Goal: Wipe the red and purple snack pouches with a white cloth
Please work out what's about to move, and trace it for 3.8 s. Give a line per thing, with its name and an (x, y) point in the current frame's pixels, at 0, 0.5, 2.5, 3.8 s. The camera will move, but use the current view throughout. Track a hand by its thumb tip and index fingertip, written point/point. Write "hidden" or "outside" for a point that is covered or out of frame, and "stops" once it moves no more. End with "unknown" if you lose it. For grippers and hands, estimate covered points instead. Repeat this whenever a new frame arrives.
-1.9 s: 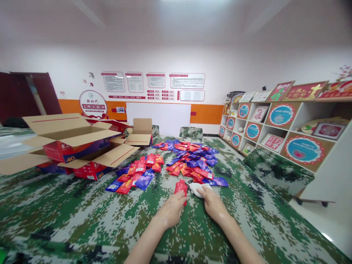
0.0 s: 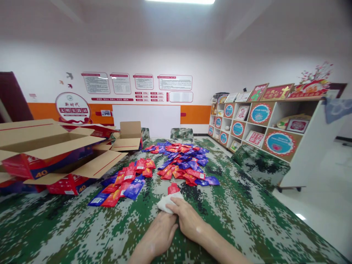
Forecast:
white cloth: (168, 202) (169, 184) (186, 185) hidden
red snack pouch: (174, 191) (171, 199) (177, 199) (174, 192)
left hand: (176, 226)/(180, 219) (176, 227)/(181, 209) (178, 224)/(183, 207) (178, 230)/(182, 212)
right hand: (177, 218)/(167, 207) (174, 188)/(168, 184) (193, 192)/(185, 179) unknown

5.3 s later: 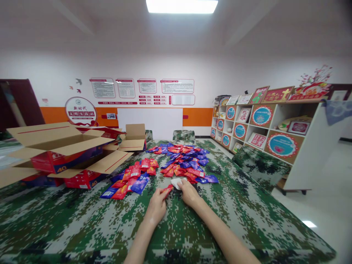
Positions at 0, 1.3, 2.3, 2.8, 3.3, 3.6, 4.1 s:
white cloth: (177, 183) (188, 184) (182, 182) (185, 186) (188, 191) (192, 191) (201, 182)
red snack pouch: (167, 191) (218, 167) (220, 171) stops
red snack pouch: hidden hidden hidden hidden hidden (175, 157) (177, 192)
left hand: (163, 199)/(171, 190) (182, 194)/(189, 184) (179, 186)/(184, 184) (202, 177)/(207, 172) (198, 166)/(202, 165) (174, 160)/(175, 158) (175, 195)/(174, 191)
right hand: (184, 192)/(177, 184) (219, 166)/(219, 171) (185, 195)/(181, 181) unknown

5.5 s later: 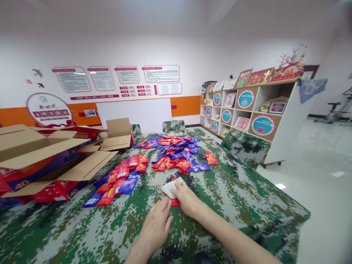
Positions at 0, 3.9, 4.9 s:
white cloth: (171, 188) (182, 179) (193, 175)
red snack pouch: (175, 198) hidden (131, 186)
right hand: (178, 198)/(172, 193) (196, 187)/(185, 178) (206, 184)/(195, 174)

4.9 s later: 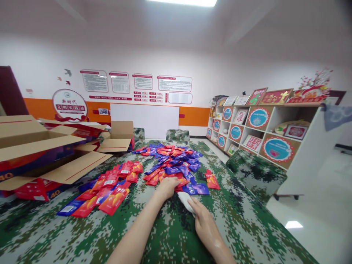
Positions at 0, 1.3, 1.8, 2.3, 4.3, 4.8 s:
white cloth: (186, 200) (154, 203) (147, 215) hidden (148, 207) (157, 195)
red snack pouch: (180, 182) (151, 221) (151, 218) (152, 217) (152, 218) (154, 212)
left hand: (173, 186)/(181, 184) (150, 257)/(160, 230) (150, 259)/(160, 234) (150, 259)/(159, 231) (150, 249)/(157, 227) (150, 247)/(157, 226)
right hand: (200, 216)/(188, 200) (159, 221)/(151, 210) (158, 227)/(146, 213) unknown

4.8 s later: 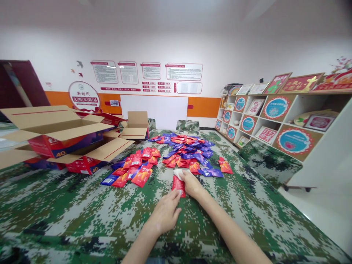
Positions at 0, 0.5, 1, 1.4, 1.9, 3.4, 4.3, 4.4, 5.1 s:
white cloth: (179, 174) (199, 181) (221, 181) (228, 181) (231, 181) (175, 180) (178, 174) (178, 173) (199, 181)
red snack pouch: (179, 186) (182, 182) (214, 160) (224, 163) stops
purple snack pouch: (211, 172) (211, 172) (211, 172) (211, 172) (213, 172) (178, 198) stops
left hand: (180, 209)/(183, 195) (183, 190)/(181, 177) (212, 164)/(214, 157) (225, 165)/(225, 160) (217, 183)/(219, 174) (178, 219)/(183, 202) (178, 219)/(183, 200) (179, 216)/(184, 199) (181, 197)/(182, 178)
right hand: (184, 181)/(177, 173) (214, 195)/(200, 181) (238, 196)/(224, 181) (243, 197)/(230, 182) (248, 197)/(234, 182) (183, 191)/(173, 183) unknown

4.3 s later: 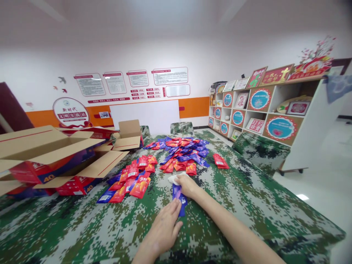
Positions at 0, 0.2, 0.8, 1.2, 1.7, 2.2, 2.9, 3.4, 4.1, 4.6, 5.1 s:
white cloth: (175, 178) (176, 177) (197, 182) (197, 182) (199, 180) (176, 191) (171, 197) (177, 178) (209, 189) (232, 186) (231, 181)
purple snack pouch: (179, 199) (180, 197) (180, 200) (176, 188) (182, 187) (178, 186) (177, 186) (178, 193) (188, 182) (229, 156) (230, 162)
left hand: (181, 224)/(183, 203) (181, 220)/(184, 202) (182, 201)/(181, 181) (177, 182)/(175, 177) (179, 196)/(185, 196) (182, 220)/(185, 201) (182, 220)/(185, 203) (183, 214)/(185, 199) (184, 187)/(186, 178) (229, 159)/(228, 154) (222, 165)/(223, 160)

